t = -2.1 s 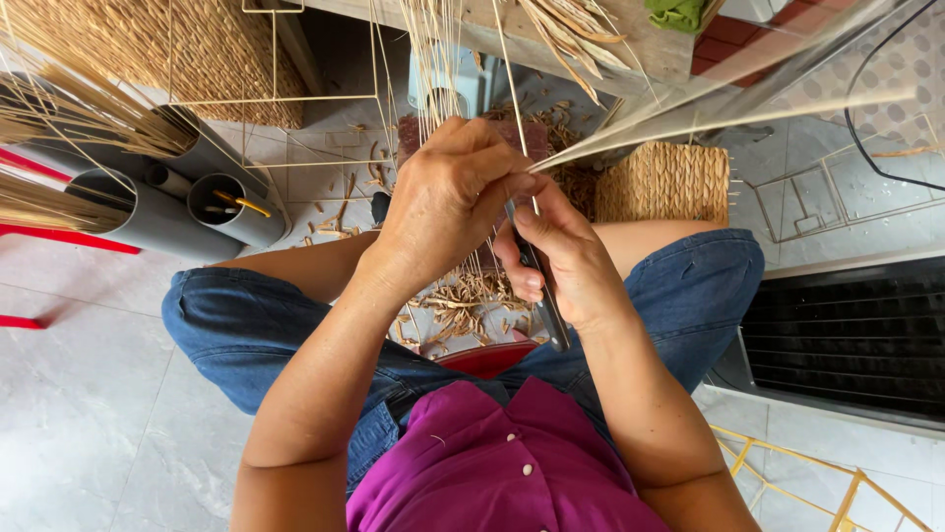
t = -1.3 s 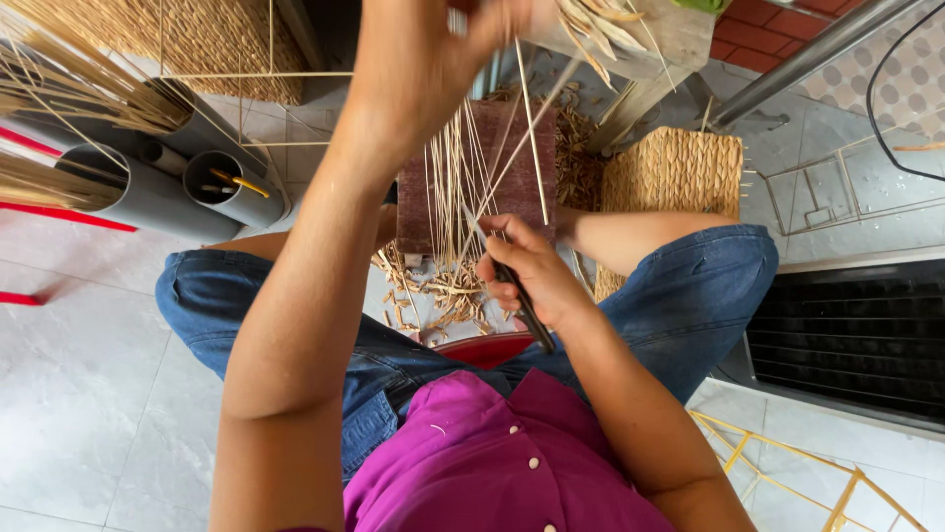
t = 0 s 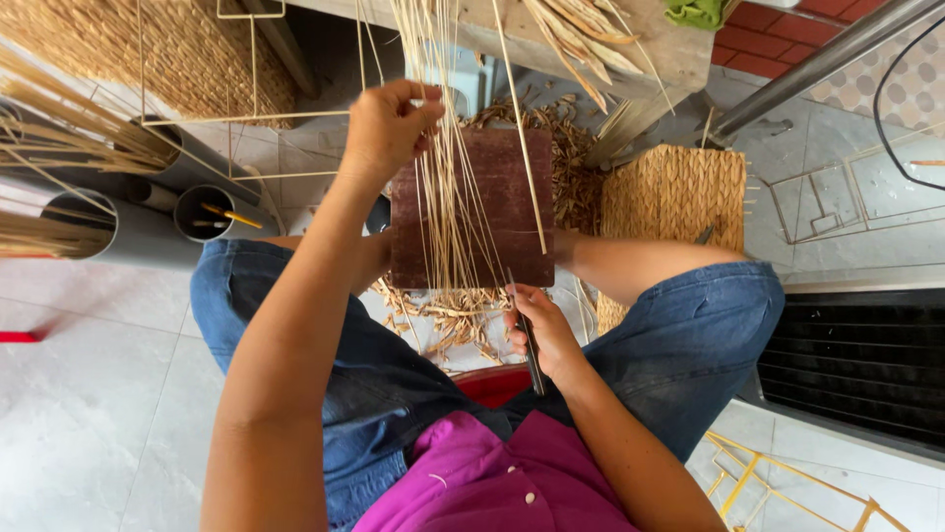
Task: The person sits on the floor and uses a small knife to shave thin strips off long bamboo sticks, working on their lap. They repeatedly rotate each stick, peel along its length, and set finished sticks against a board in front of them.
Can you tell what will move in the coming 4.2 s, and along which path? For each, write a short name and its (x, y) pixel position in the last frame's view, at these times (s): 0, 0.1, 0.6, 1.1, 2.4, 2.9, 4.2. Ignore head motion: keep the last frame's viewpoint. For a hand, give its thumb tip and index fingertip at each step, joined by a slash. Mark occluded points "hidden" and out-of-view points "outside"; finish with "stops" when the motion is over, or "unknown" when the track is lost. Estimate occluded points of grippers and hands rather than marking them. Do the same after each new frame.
small black-handled knife: (524, 337) (533, 336) (560, 297) (553, 233) (549, 289) (550, 295) (573, 370)
long bamboo stick: (520, 126) (520, 126) (520, 126) (509, 91) (277, 300) (308, 320) (347, 412)
bunch of thin bamboo strips: (442, 115) (441, 125) (440, 141) hidden hidden hidden hidden
left hand: (437, 104)/(437, 94) (442, 117)/(440, 106) (454, 142)/(443, 116) (484, 166)/(473, 130) (444, 280)/(454, 262) (420, 301)/(439, 294) (472, 365)/(486, 339)
right hand: (519, 297)/(512, 291) (531, 296)/(523, 290) (555, 241)/(557, 230) (534, 221)/(540, 220) (537, 266)/(524, 252) (541, 269)/(529, 271) (582, 368)/(545, 317)

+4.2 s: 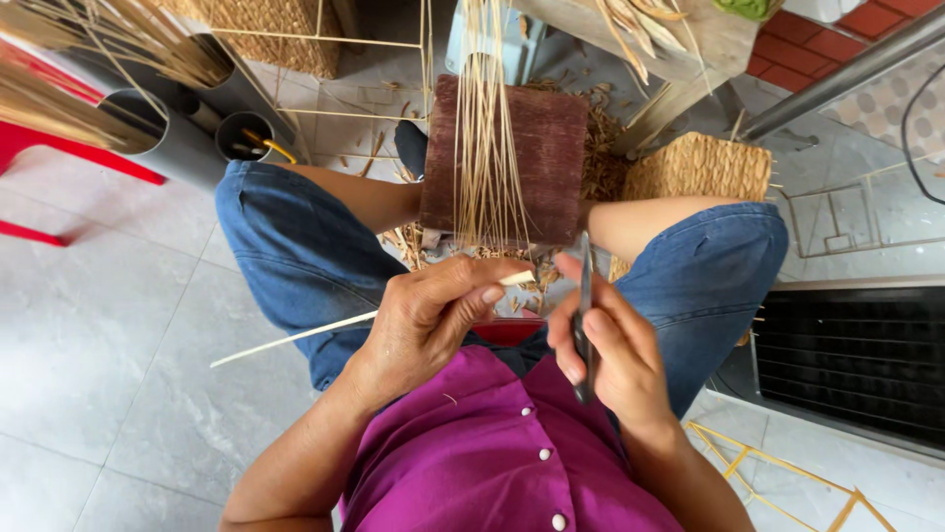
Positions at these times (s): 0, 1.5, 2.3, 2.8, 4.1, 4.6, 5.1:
small black-handled knife: (585, 318) (538, 384) (543, 385) (544, 383) (496, 366) (494, 359) (499, 335)
long bamboo stick: (369, 316) (354, 315) (359, 313) (363, 314) (351, 323) (351, 325) (340, 340)
left hand: (493, 290)/(509, 269) (476, 345)/(485, 333) (483, 345)/(494, 328) (488, 342)/(496, 335) (452, 336)/(459, 335) (452, 334)/(457, 335) (457, 314)/(467, 309)
right hand: (596, 313)/(563, 268) (560, 376)/(506, 324) (568, 374)/(515, 328) (559, 369)/(509, 333) (502, 345)/(477, 336) (500, 337)/(475, 335) (506, 314)/(485, 312)

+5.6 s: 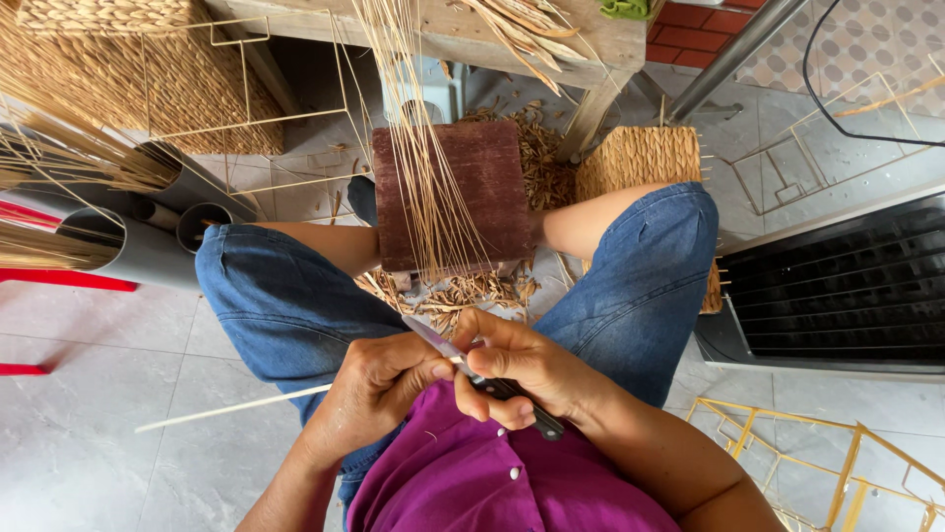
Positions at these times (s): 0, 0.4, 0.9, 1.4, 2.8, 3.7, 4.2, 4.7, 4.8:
small black-handled knife: (480, 375) (510, 336) (488, 340) (481, 341) (513, 289) (489, 321) (492, 316) (494, 314) (514, 278)
long bamboo stick: (307, 392) (317, 404) (324, 398) (356, 386) (483, 273) (526, 249) (550, 231) (599, 199) (611, 188)
left hand: (449, 366)/(449, 362) (431, 347)/(437, 357) (444, 332)/(448, 340) (445, 327)/(448, 340) (433, 315)/(441, 335) (444, 312)/(448, 340) (448, 314)/(454, 338) (445, 308)/(451, 310) (437, 294)/(437, 279)
right hand: (478, 348)/(461, 352) (518, 312)/(491, 305) (495, 314)/(476, 317) (482, 314)/(465, 319) (514, 269)/(501, 262) (490, 290)/(477, 290) (493, 289)/(477, 288) (497, 279)/(483, 281) (520, 253)/(507, 251)

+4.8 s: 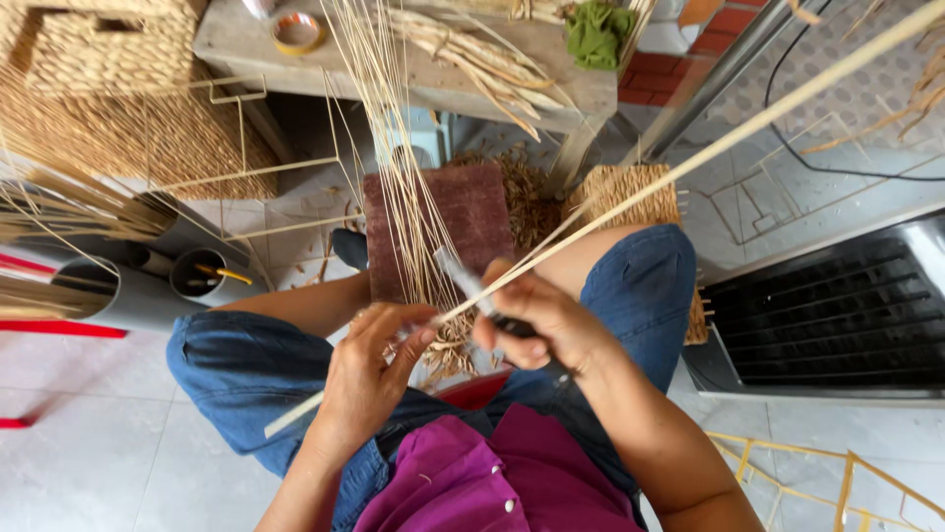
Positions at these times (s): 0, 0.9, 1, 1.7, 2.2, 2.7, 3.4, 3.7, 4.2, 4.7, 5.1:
small black-handled knife: (502, 315) (572, 113) (570, 124) (555, 217) (568, 262) (512, 314) (547, 328) (523, 330) (500, 360) (597, 288) (511, 320)
long bamboo stick: (591, 226) (487, 217) (480, 229) (520, 239) (550, 262) (548, 295) (533, 314) (523, 316) (486, 353) (463, 373) (461, 336)
left hand: (426, 333)/(426, 317) (371, 311)/(402, 303) (364, 324)/(395, 315) (426, 345)/(418, 285) (460, 334)/(481, 305) (478, 354)/(496, 319) (418, 411)/(432, 381) (434, 394)/(442, 363) (449, 394)/(462, 362) (417, 422)/(439, 393) (445, 374)/(451, 338)
right hand: (507, 290)/(494, 288) (575, 127)/(582, 113) (571, 138)/(577, 123) (543, 228)/(569, 214) (568, 265)/(584, 232) (525, 327)/(518, 310) (549, 314)/(533, 305) (526, 324)/(510, 316) (510, 345)/(490, 338) (600, 267)/(575, 244) (493, 316)/(485, 302)

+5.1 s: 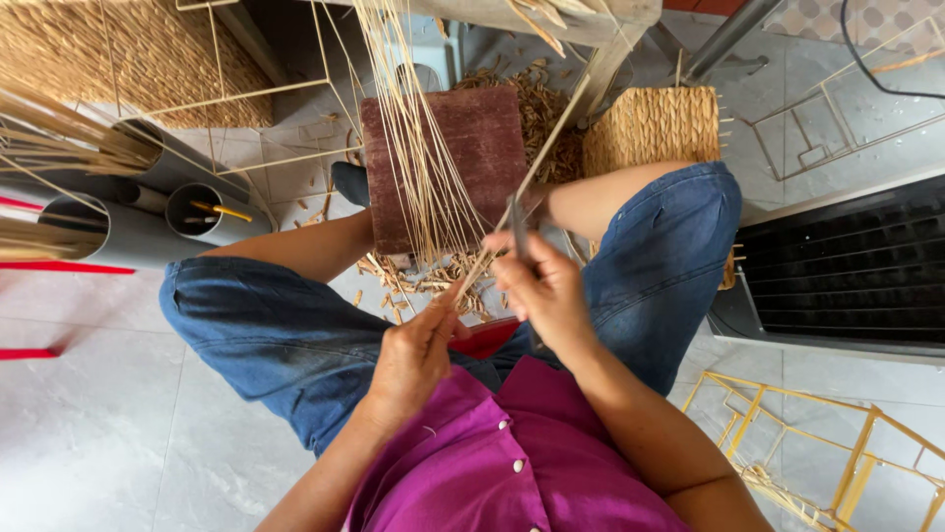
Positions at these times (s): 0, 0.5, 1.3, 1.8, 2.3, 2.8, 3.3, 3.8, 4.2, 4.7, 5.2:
small black-handled knife: (523, 266) (752, 177) (615, 201) (540, 217) (502, 229) (496, 228) (506, 218) (495, 222) (501, 213) (542, 166) (569, 149)
long bamboo stick: (470, 281) (429, 282) (354, 288) (366, 298) (371, 293) (380, 295) stops
thin bamboo strip: hidden (619, 187) (569, 31) (516, 45) (456, 51) (462, 51) (498, 46) (499, 66) (499, 66) (470, 61) (545, 77)
left hand: (453, 319)/(460, 283) (430, 294)/(443, 282) (351, 307)/(368, 298) (365, 311)/(378, 299) (370, 310)/(383, 298) (379, 310)/(393, 300) (382, 310)/(395, 301) stops
right hand: (504, 261)/(496, 246) (770, 126)/(760, 131) (639, 162)/(629, 164) (568, 186)/(557, 176) (531, 187)/(517, 172) (533, 186)/(520, 168) (543, 182)/(531, 163) (522, 189)/(501, 172) (504, 180)/(491, 176) (533, 169)/(539, 165) (542, 136)/(540, 132)

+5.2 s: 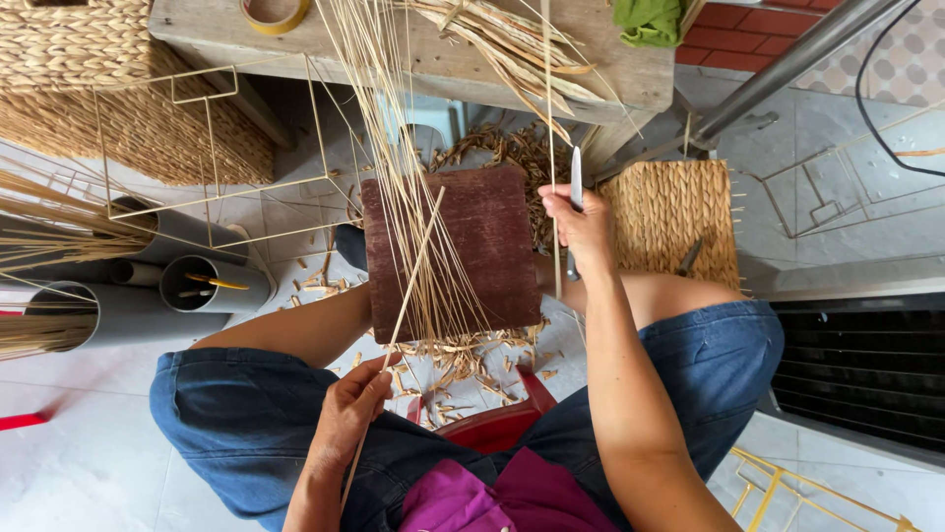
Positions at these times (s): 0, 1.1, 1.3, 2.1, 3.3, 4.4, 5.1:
small black-handled knife: (574, 211) (545, 250) (543, 271) (522, 421) outside outside outside
long bamboo stick: (387, 362) (375, 367) (385, 382) (301, 484) (328, 507) stops
thin bamboo strip: (551, 140) (494, 173) stops
left hand: (389, 376)/(399, 360) (376, 383)/(389, 356) (371, 405)/(386, 374) (444, 405)/(460, 373) (472, 488)/(485, 465) (480, 516)/(497, 493) (480, 513)/(490, 492)
right hand: (548, 199)/(545, 193) (526, 231)/(525, 217) (540, 259)/(520, 236) (530, 395)/(480, 401) (567, 520)/(500, 442) (584, 528)/(524, 493) (580, 531)/(514, 494)

